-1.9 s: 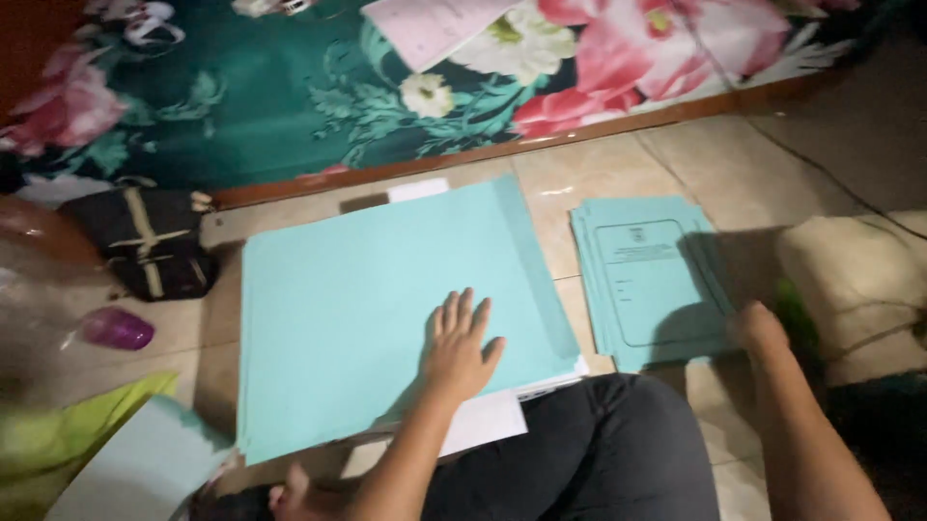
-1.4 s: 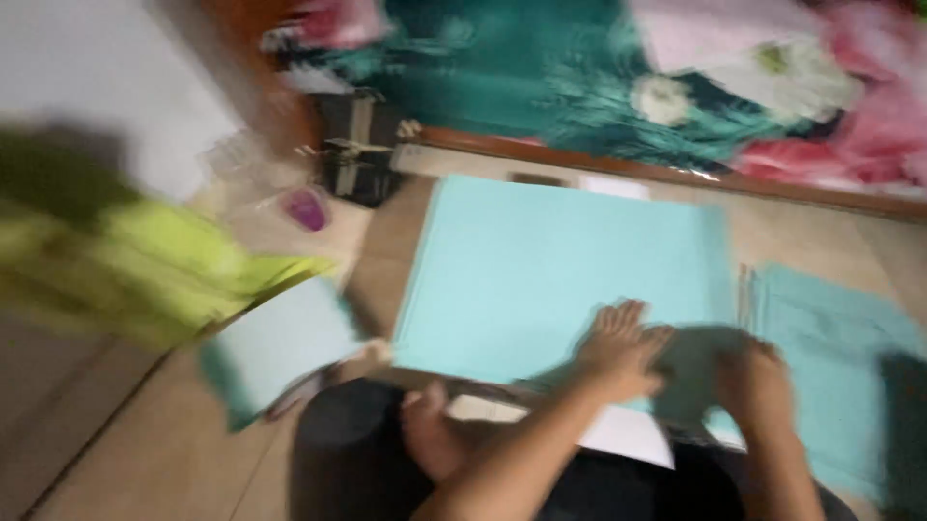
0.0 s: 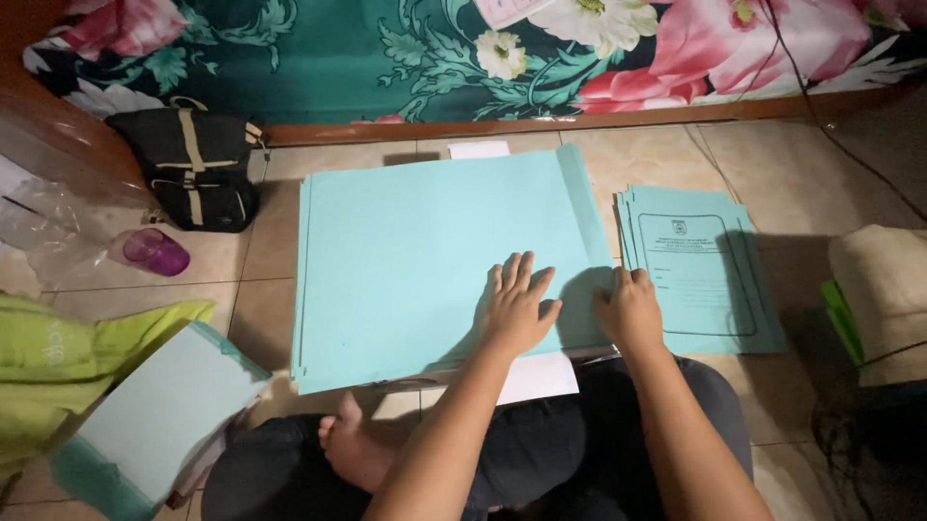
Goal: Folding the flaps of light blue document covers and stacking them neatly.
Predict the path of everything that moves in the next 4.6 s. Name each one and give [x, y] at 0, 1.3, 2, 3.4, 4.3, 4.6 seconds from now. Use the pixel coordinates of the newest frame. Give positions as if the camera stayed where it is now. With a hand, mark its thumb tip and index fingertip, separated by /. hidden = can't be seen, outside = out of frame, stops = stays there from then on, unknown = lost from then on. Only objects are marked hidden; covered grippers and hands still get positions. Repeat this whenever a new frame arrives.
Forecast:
light blue document cover: [452, 265] [447, 272] [464, 274] [399, 261] [666, 239] [711, 237]
left hand: [559, 303]/[551, 270] [556, 286]/[554, 273] [598, 237]/[578, 218] [428, 350]/[461, 315] [580, 290]/[574, 262] [628, 274]/[626, 247]
right hand: [600, 296]/[619, 273] [591, 256]/[578, 240] [607, 287]/[603, 273] [477, 234]/[468, 208] [721, 301]/[742, 285] [769, 286]/[788, 268]

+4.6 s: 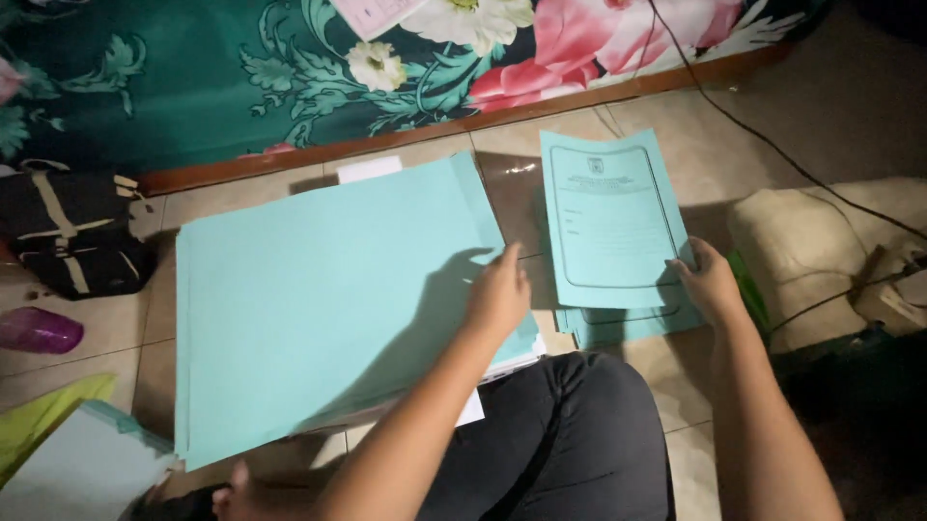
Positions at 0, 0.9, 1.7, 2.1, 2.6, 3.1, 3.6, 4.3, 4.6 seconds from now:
light blue document cover: [614, 220] [627, 251] stops
light blue document cover: [340, 297] [297, 322] [314, 318] [315, 305] [329, 296] [335, 299] [333, 302] [329, 314] [320, 300]
left hand: [520, 276]/[518, 247] [463, 313]/[476, 290] [453, 294]/[465, 275] [457, 307]/[453, 270] [453, 308]/[444, 274] [444, 299]/[456, 270] [439, 295]/[447, 267] [459, 255]/[444, 261] [301, 306]/[302, 291]
right hand: [673, 262]/[691, 240] [492, 317]/[492, 287] [491, 335]/[482, 314] [489, 327]/[473, 299] [435, 193]/[439, 167] [494, 300]/[488, 272] [492, 323]/[498, 310] [494, 316]/[482, 293] [399, 387]/[400, 350]

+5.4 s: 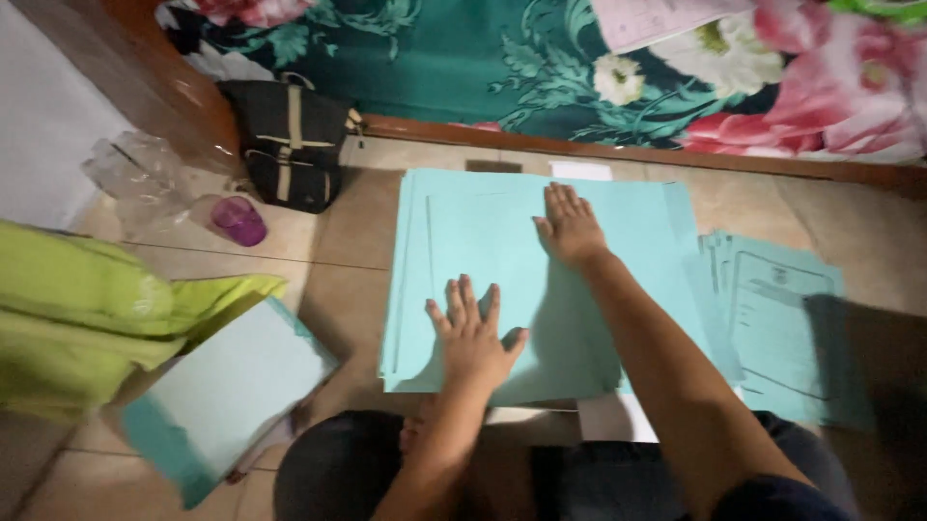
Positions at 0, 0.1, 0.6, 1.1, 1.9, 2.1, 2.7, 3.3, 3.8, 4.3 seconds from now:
light blue document cover: [507, 289] [508, 290] [512, 282] [679, 285] [784, 335] [778, 329] stops
light blue document cover: [652, 260] [652, 260] [652, 260] [652, 260] [652, 260] [652, 260] [537, 284] stops
left hand: [524, 328]/[492, 286] [526, 330]/[492, 289] [548, 368]/[544, 335] [707, 312]/[665, 297] [722, 329]/[712, 298] [697, 334]/[688, 297] [672, 325]/[675, 305] [664, 323]/[674, 303] stops
right hand: [537, 218]/[548, 188] [547, 235]/[550, 205] [700, 309]/[639, 323] [783, 328]/[784, 313] [855, 410]/[861, 409] [757, 333]/[753, 327] [694, 338]/[714, 324] [723, 330]/[718, 314] [715, 332]/[712, 313] [701, 321]/[693, 311]

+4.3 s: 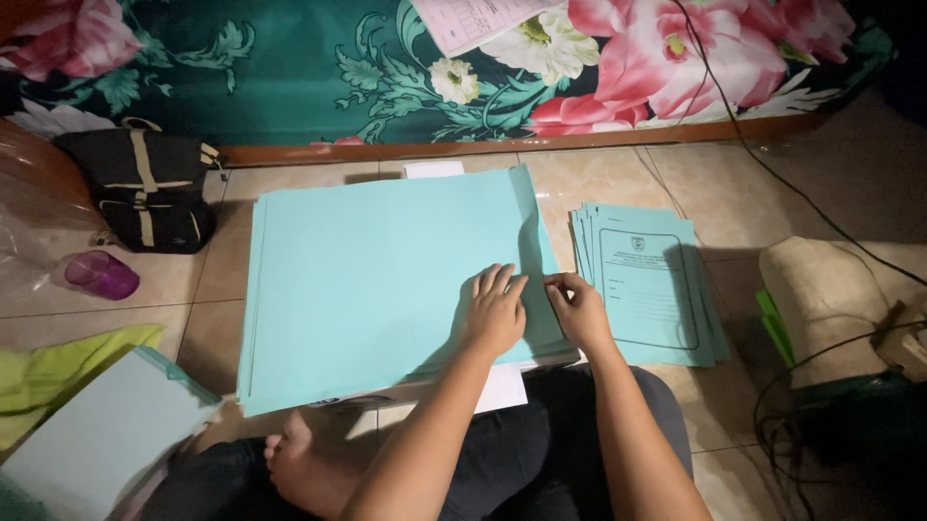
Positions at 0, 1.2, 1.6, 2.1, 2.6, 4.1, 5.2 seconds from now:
light blue document cover: [403, 287] [393, 276] [384, 273] [386, 281] [426, 278] [347, 295] [351, 216]
left hand: [517, 301]/[526, 277] [537, 316]/[524, 288] [537, 315]/[522, 278] [519, 304]/[522, 285] [525, 286]/[531, 262] [356, 333]/[338, 300] [326, 334]/[350, 342]
right hand: [552, 291]/[546, 283] [538, 272]/[524, 243] [492, 204]/[497, 175] [528, 267]/[523, 242] [553, 302]/[560, 283] [393, 216]/[406, 186] [449, 322]/[433, 324]

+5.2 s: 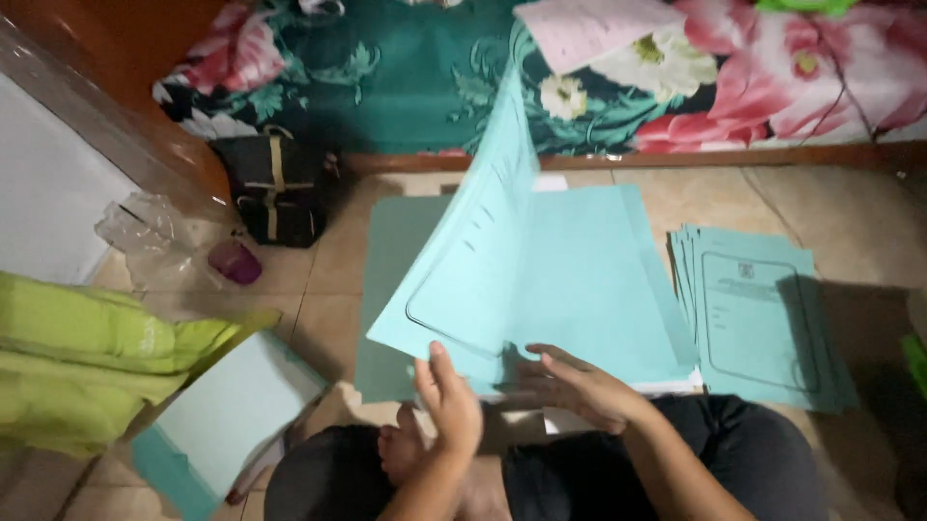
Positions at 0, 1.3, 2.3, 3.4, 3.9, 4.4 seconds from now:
light blue document cover: [471, 246] [742, 333] [732, 324] stops
light blue document cover: [579, 282] [579, 282] [496, 311] [485, 306] [483, 306] [483, 314]
left hand: [434, 353]/[454, 363] [636, 331]/[620, 312] [609, 338]/[608, 312] [622, 337]/[607, 303] [604, 326]/[607, 308] [606, 324]/[593, 299]
right hand: [548, 353]/[526, 353] [808, 433]/[824, 424] [654, 356]/[659, 326] [613, 282]/[607, 245] [624, 304]/[618, 281] [636, 367]/[653, 346]

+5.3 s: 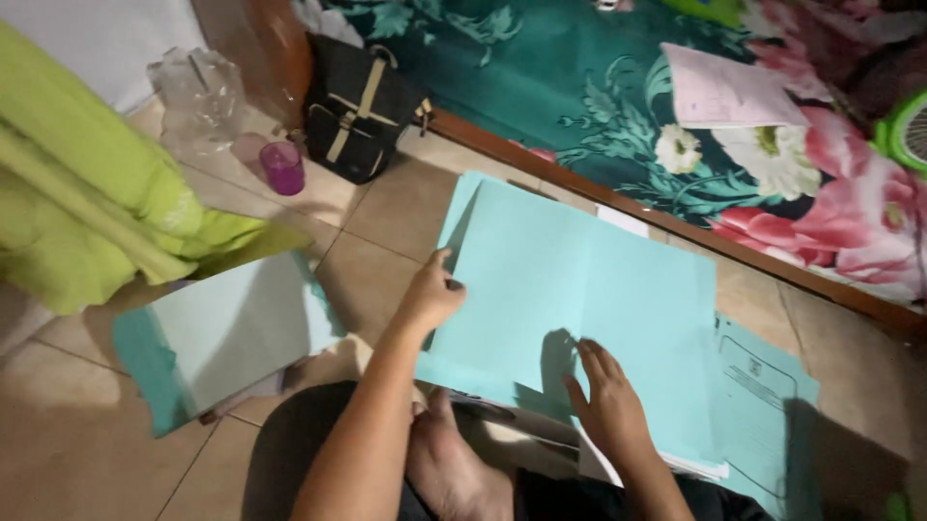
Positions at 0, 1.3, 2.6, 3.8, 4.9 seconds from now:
light blue document cover: [521, 297] [531, 299] [894, 399] [800, 435] [800, 435]
light blue document cover: [659, 333] [659, 333] [659, 333] [608, 325] [584, 315]
left hand: [458, 290]/[446, 251] [576, 352]/[535, 305] [786, 410]/[785, 400] [687, 399]/[718, 368] [678, 402]/[685, 378]
right hand: [569, 381]/[581, 345] [631, 405]/[630, 368] [896, 500]/[909, 496] [703, 411]/[688, 402] [689, 372]/[692, 333]

